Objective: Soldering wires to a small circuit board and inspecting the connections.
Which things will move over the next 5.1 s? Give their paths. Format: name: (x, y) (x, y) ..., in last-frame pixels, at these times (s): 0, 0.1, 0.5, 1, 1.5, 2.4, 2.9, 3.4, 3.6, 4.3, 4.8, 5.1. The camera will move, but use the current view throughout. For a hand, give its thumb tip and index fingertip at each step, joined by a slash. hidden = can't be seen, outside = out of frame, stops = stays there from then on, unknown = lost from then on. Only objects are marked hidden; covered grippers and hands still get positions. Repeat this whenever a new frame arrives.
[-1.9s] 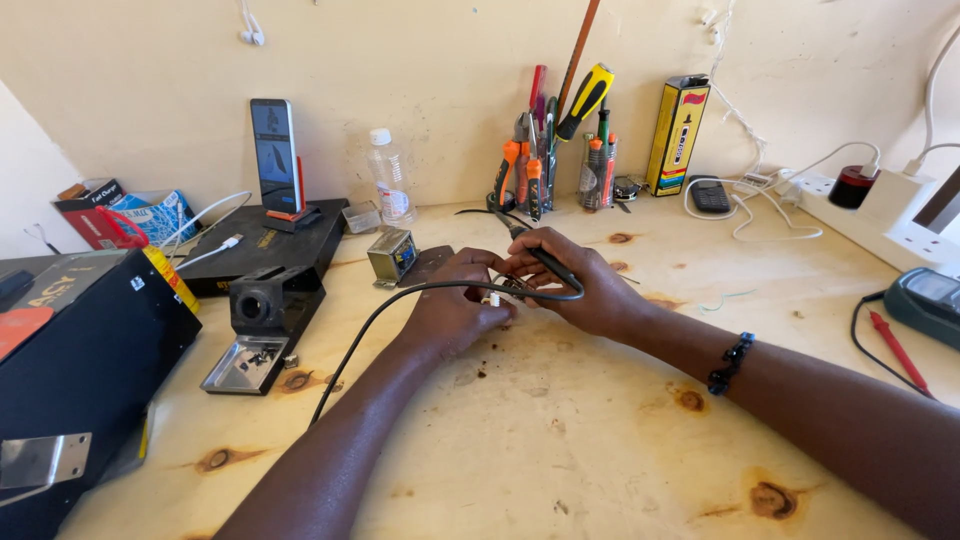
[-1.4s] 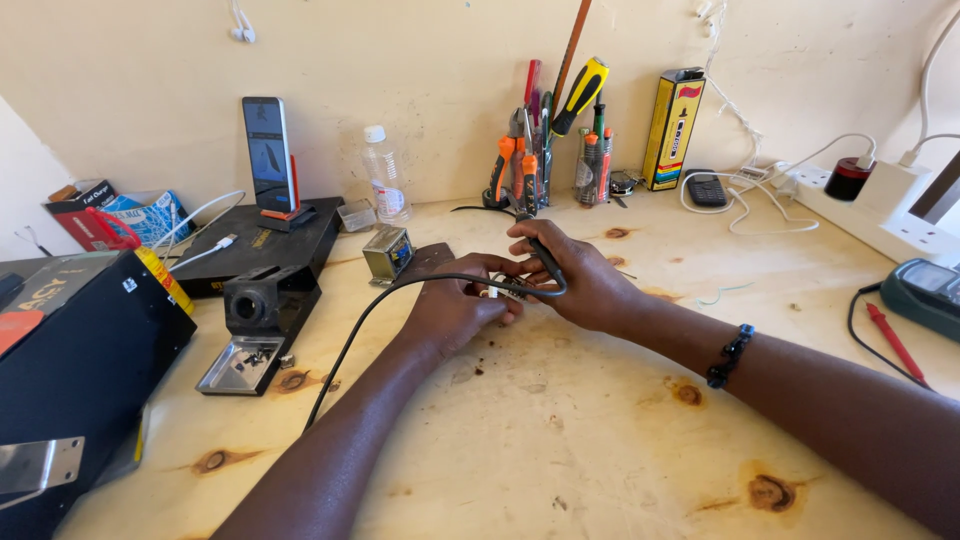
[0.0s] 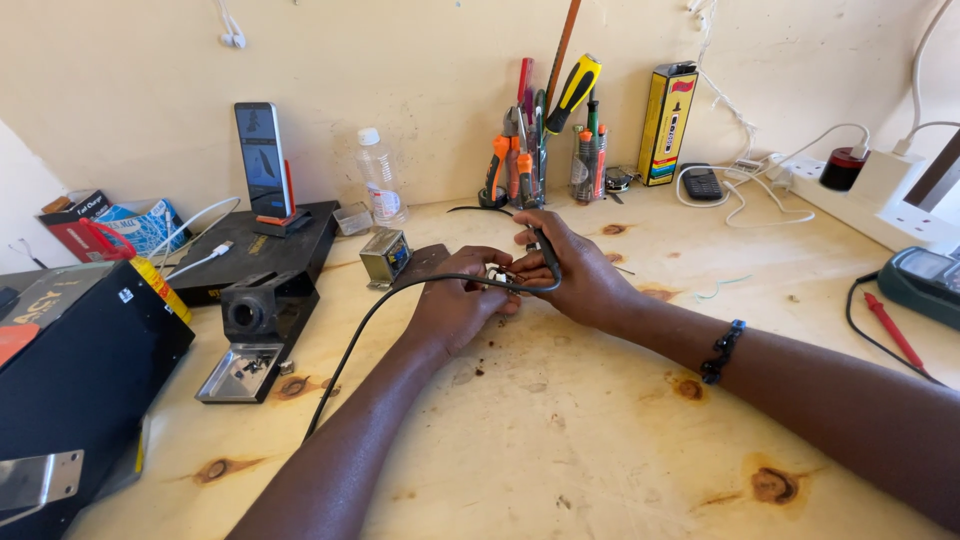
black soldering iron: (542, 243) (542, 245) (550, 243) (602, 176) (579, 201) (584, 221) stops
left hand: (511, 305)/(488, 315) (513, 304)/(492, 313) (510, 301)/(504, 309) (508, 308)/(506, 291) (505, 300)/(491, 302) (512, 307)/(495, 307) stops
right hand: (521, 284)/(517, 214) (524, 283)/(517, 216) (525, 267)/(521, 223) (576, 163)/(565, 167) (547, 195)/(553, 210) (559, 247)/(553, 243) stops

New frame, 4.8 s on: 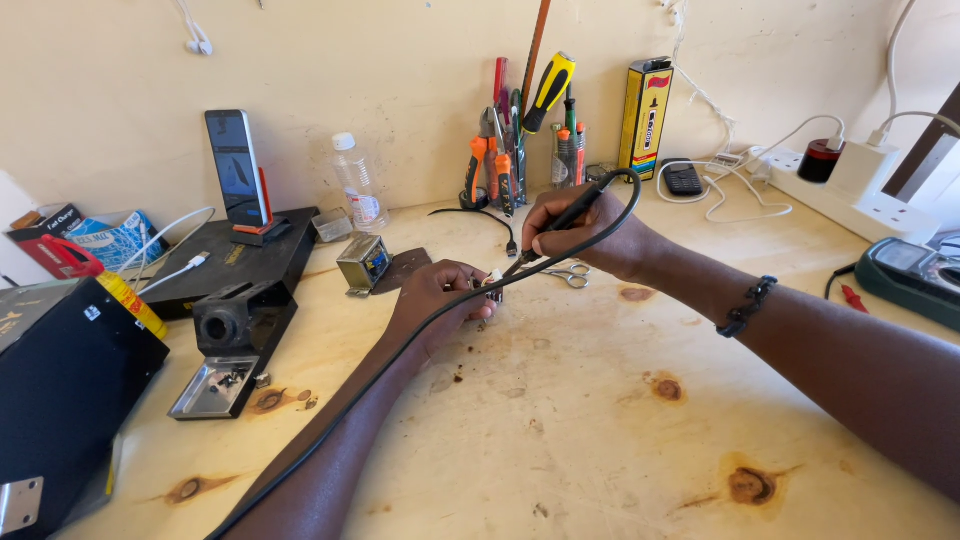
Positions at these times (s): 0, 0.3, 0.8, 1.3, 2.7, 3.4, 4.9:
black soldering iron: (557, 222) (556, 223) (555, 224) (554, 223) (557, 224) (556, 226) (522, 254)
right hand: (531, 249)/(528, 247) (529, 247)/(527, 247) (528, 249)/(525, 247) (531, 249)/(527, 248) (531, 251)/(523, 247) (533, 253)/(524, 250) (501, 288)/(488, 252)

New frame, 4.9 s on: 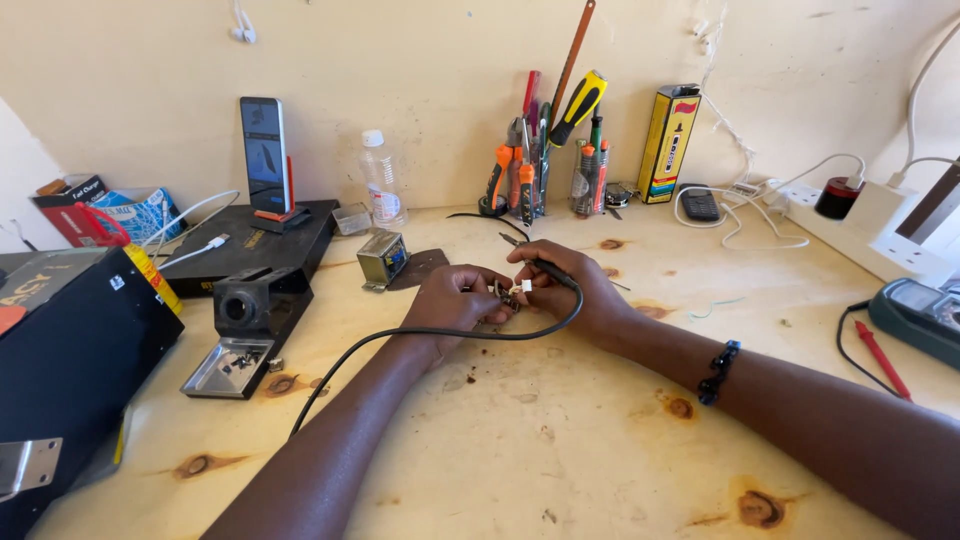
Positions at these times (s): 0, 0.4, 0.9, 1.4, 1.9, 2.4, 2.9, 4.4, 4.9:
black soldering iron: (543, 264) (554, 252) (542, 263) (537, 259) (542, 262) (577, 233) (568, 211) (560, 233) (559, 237)
left hand: (499, 306)/(497, 316) (491, 292)/(488, 300) (496, 293)/(497, 294) (498, 299)/(501, 303) (496, 298)/(499, 305) (504, 300)/(503, 305) (499, 297)/(497, 304) stops
right hand: (520, 296)/(509, 259) (527, 284)/(524, 243) (525, 287)/(514, 257) (509, 286)/(505, 258) (518, 280)/(511, 260) (551, 225)/(542, 223) (560, 182)/(544, 218) (533, 222)/(533, 245) (529, 227)/(532, 253)

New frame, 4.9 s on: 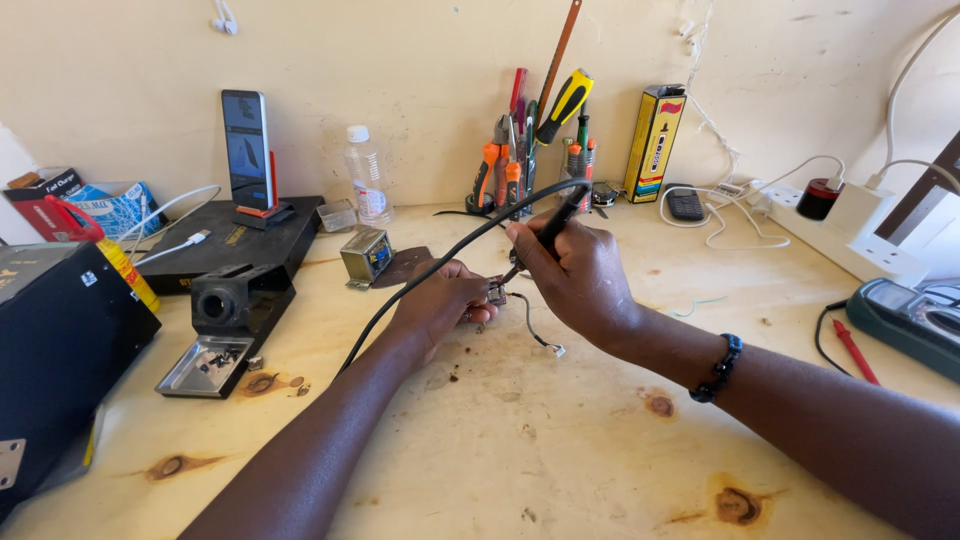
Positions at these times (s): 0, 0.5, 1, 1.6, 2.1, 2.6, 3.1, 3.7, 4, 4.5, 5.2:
black soldering iron: (546, 235) (544, 240) (548, 237) (546, 242) (544, 242) (548, 241) (548, 242) (550, 239) (555, 226) (572, 210) (569, 217)
left hand: (487, 299)/(483, 301) (488, 299)/(485, 302) (487, 299)/(481, 301) (488, 299)/(484, 302) (487, 300)/(484, 304) (490, 299)/(486, 303) (489, 301)/(487, 304) (488, 298)/(483, 301) (490, 294)/(486, 296) (474, 294)/(470, 300) (467, 298)/(475, 266)
right hand: (516, 225)/(519, 251) (510, 230)/(515, 252) (511, 229)/(519, 249) (510, 234)/(517, 251) (507, 238)/(515, 257) (510, 231)/(519, 250) (512, 236)/(519, 256) (513, 229)/(520, 250) (529, 209)/(532, 236) (559, 188)/(548, 222) (560, 186)/(547, 220)

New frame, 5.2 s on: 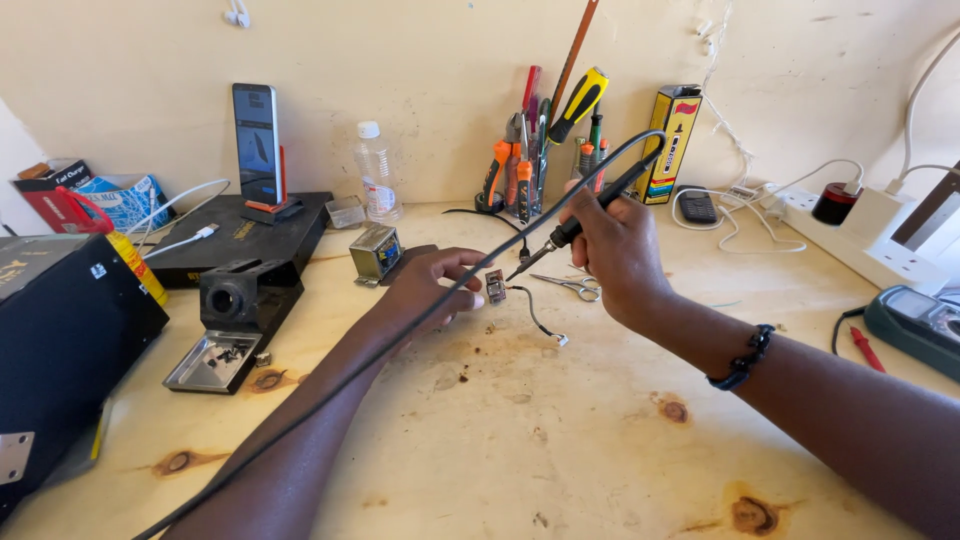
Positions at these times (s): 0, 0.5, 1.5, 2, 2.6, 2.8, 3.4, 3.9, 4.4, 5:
black soldering iron: (582, 218) (572, 221) (557, 233) (555, 236) (549, 241) (548, 241) (552, 237) (577, 220) (551, 211) (414, 211)
small circuit board with wires and white connector: (495, 287) (492, 290) (488, 292) (488, 292) (488, 292) (487, 292) (487, 292) (487, 293) (474, 302) (474, 302)
left hand: (476, 299)/(485, 266) (489, 301)/(495, 266) (487, 303)/(492, 272) (486, 303)/(493, 272) (486, 301)/(494, 271) (486, 301)/(495, 270) (486, 302)/(495, 271) (485, 303)/(495, 273) (486, 285)/(485, 269) (394, 279)/(409, 266)
right hand: (574, 186)/(560, 220) (561, 188)/(554, 220) (544, 209)/(542, 235) (538, 211)/(537, 235) (534, 223)/(530, 233) (534, 224)/(530, 236) (537, 216)/(532, 231) (541, 213)/(540, 219) (543, 209)/(549, 215) (449, 223)/(450, 226)

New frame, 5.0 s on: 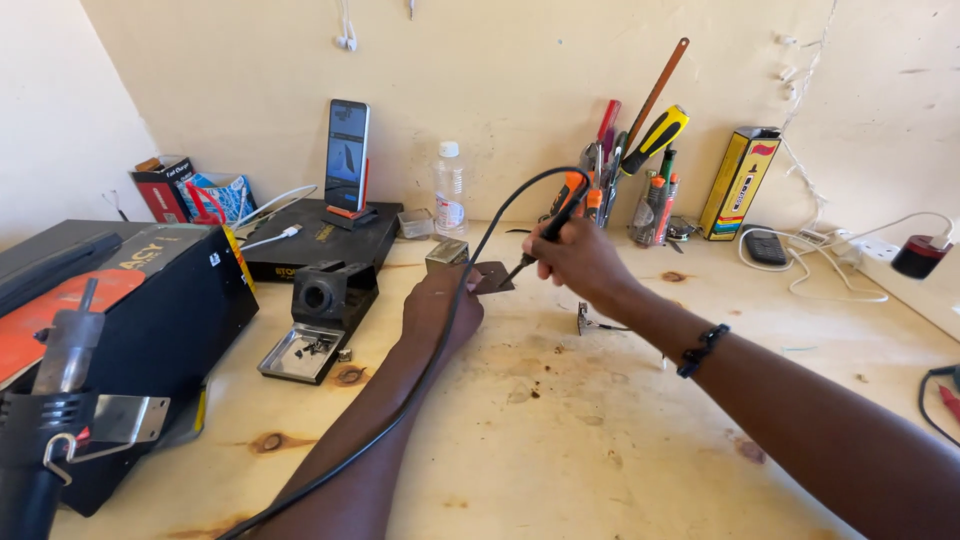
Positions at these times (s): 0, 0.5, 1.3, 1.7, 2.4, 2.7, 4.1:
black soldering iron: (546, 237) (575, 233) (157, 284) (275, 308) (313, 286) stops
left hand: (469, 294)/(482, 283) (476, 297)/(480, 289) (472, 304)/(465, 301) (454, 301)/(448, 287) (482, 276)/(482, 270) (468, 266)/(470, 260) (546, 294)/(550, 301)
right hand: (531, 246)/(530, 249) (553, 246)/(561, 252) (280, 268)/(278, 257) (322, 298)/(318, 268) (630, 288)/(618, 284) (653, 311)/(650, 303) (692, 259)/(680, 245)

